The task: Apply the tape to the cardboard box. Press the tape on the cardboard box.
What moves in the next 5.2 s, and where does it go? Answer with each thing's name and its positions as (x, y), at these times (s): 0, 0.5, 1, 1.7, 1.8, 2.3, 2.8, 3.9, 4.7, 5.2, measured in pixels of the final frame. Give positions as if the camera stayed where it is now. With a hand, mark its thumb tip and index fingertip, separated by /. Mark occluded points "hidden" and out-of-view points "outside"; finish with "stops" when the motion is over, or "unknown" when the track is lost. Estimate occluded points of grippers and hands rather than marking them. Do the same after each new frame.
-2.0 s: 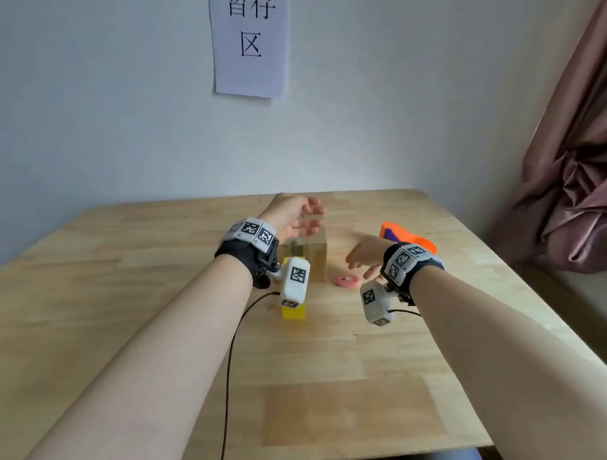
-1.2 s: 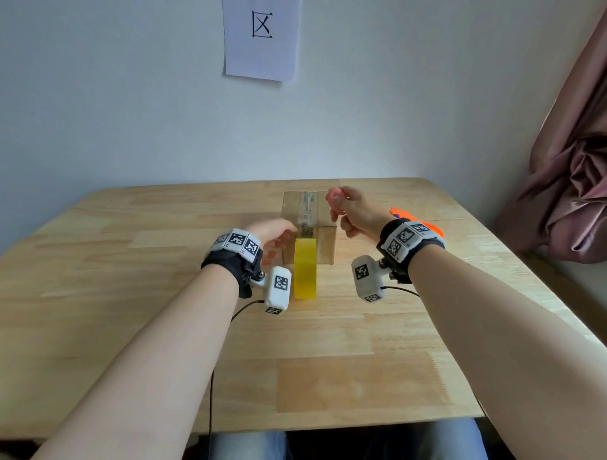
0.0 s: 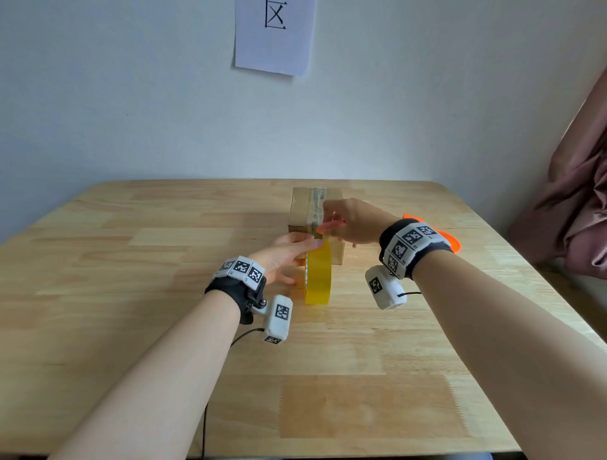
yellow tape roll: (318, 272) (316, 272) (316, 271) (320, 273) (321, 274) (317, 276) (357, 277) (431, 279) stops
small pink oval cutter: (329, 226) (319, 228) (313, 229) (364, 280) stops
left hand: (327, 243)/(316, 239) (325, 243)/(313, 235) (325, 242)/(312, 233) (329, 244)/(319, 236) (329, 242)/(319, 235) (319, 235)/(316, 241) (318, 234)/(313, 238) (327, 241)/(323, 247) (309, 248)/(307, 255) (310, 222)/(299, 223)
right hand: (322, 228)/(327, 227) (312, 231)/(315, 229) (308, 234)/(312, 232) (358, 273)/(376, 273) (350, 256)/(370, 268) (310, 248)/(322, 274) (337, 248)/(358, 259) (326, 222)/(323, 222) (317, 249)/(318, 224) (320, 254)/(319, 229)

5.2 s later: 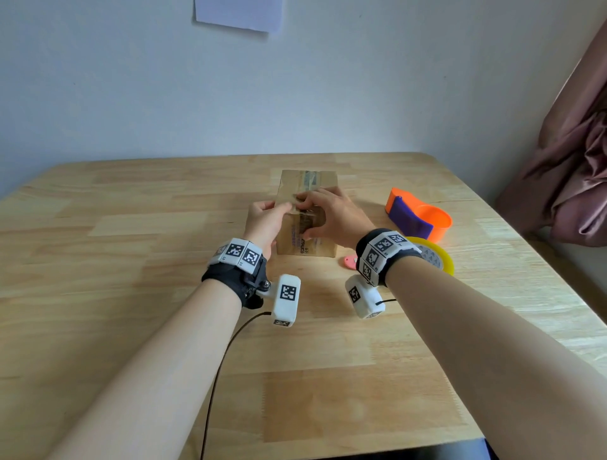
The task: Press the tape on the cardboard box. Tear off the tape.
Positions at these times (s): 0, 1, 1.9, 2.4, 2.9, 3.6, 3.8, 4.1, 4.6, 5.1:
yellow tape roll: (427, 259) (427, 259) (416, 289) (358, 264) (316, 282) (321, 289) (321, 290) (319, 292) (314, 287) (310, 281)
left hand: (290, 202)/(278, 203) (293, 205)/(279, 208) (293, 202)/(277, 213) (340, 212)/(343, 228) (316, 262)/(316, 246) (336, 261)/(328, 257) (335, 261)/(328, 258) (336, 263)/(327, 257) (324, 258)/(319, 254) (312, 256)/(313, 254)
right hand: (302, 237)/(300, 209) (305, 233)/(305, 215) (385, 278)/(387, 257) (344, 216)/(341, 196) (294, 233)/(308, 223) (305, 233)/(308, 227) (305, 233)/(309, 227) (299, 232)/(306, 225) (301, 226)/(300, 225) (311, 223)/(316, 225)

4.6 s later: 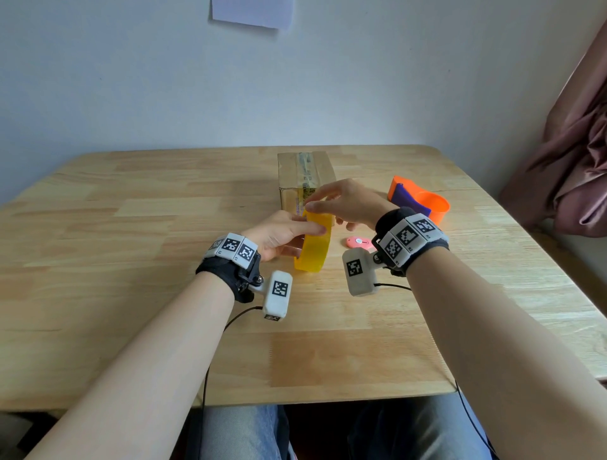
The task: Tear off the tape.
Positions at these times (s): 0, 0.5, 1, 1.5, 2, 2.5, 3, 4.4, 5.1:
left hand: (326, 234)/(322, 232) (315, 232)/(317, 231) (317, 226)/(314, 230) (315, 224)/(313, 230) (311, 220)/(311, 226) (308, 211)/(309, 218) (319, 212)/(313, 221) (321, 192)/(308, 212) (327, 198)/(318, 197)
right hand: (306, 204)/(306, 205) (315, 203)/(320, 205) (322, 194)/(321, 205) (318, 203)/(318, 204) (320, 199)/(322, 204) (325, 203)/(325, 207) (321, 203)/(325, 190) (348, 171)/(346, 174) (339, 155)/(335, 159)

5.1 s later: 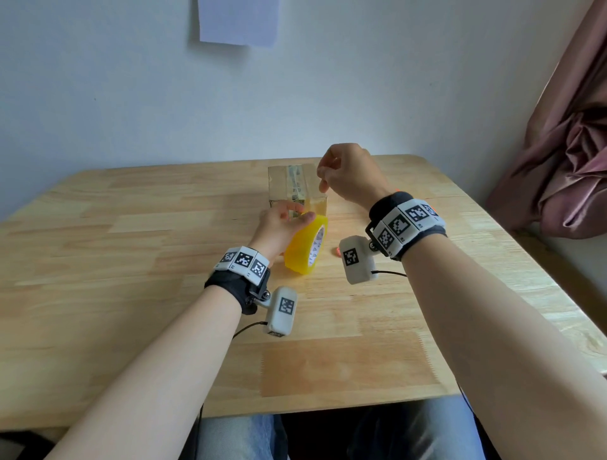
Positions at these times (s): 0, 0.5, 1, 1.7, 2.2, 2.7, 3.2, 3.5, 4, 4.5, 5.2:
yellow tape roll: (306, 244) (324, 246) (326, 243) (326, 241) (325, 243) (325, 242) (324, 244) (326, 244) (317, 248) stops
left hand: (315, 209)/(306, 208) (316, 204)/(312, 204) (326, 207)/(320, 202) (321, 203)/(320, 205) (309, 206)/(312, 207) (306, 204)/(309, 205) (307, 205)/(307, 204) (315, 215)/(315, 211) (311, 216)/(314, 217) (313, 212)/(312, 214) (315, 217)/(315, 210)
right hand: (325, 167)/(320, 172) (320, 171)/(318, 176) (329, 174)/(328, 181) (322, 192)/(322, 196) (327, 193)/(324, 193) (321, 197)/(314, 193) (310, 207)/(315, 209) (313, 204)/(318, 206) (312, 206)/(313, 202) (314, 216)/(312, 211) (315, 215)/(319, 217)

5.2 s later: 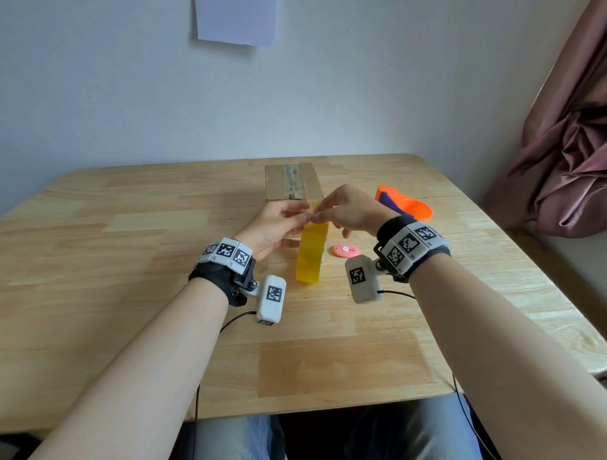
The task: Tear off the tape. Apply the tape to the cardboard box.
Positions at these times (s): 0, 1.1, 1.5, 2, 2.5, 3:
yellow tape roll: (311, 250) (312, 252) (336, 218) (353, 222) (347, 217) (347, 217)
left hand: (312, 216)/(311, 209) (311, 222)/(314, 223) (314, 191)/(310, 197) (270, 177)/(274, 171) (275, 195)/(275, 199) (271, 202)/(268, 216)
right hand: (312, 214)/(315, 216) (310, 222)/(314, 234) (326, 196)/(336, 199) (333, 225)/(340, 217) (328, 198)/(322, 205) (336, 251)/(350, 247)

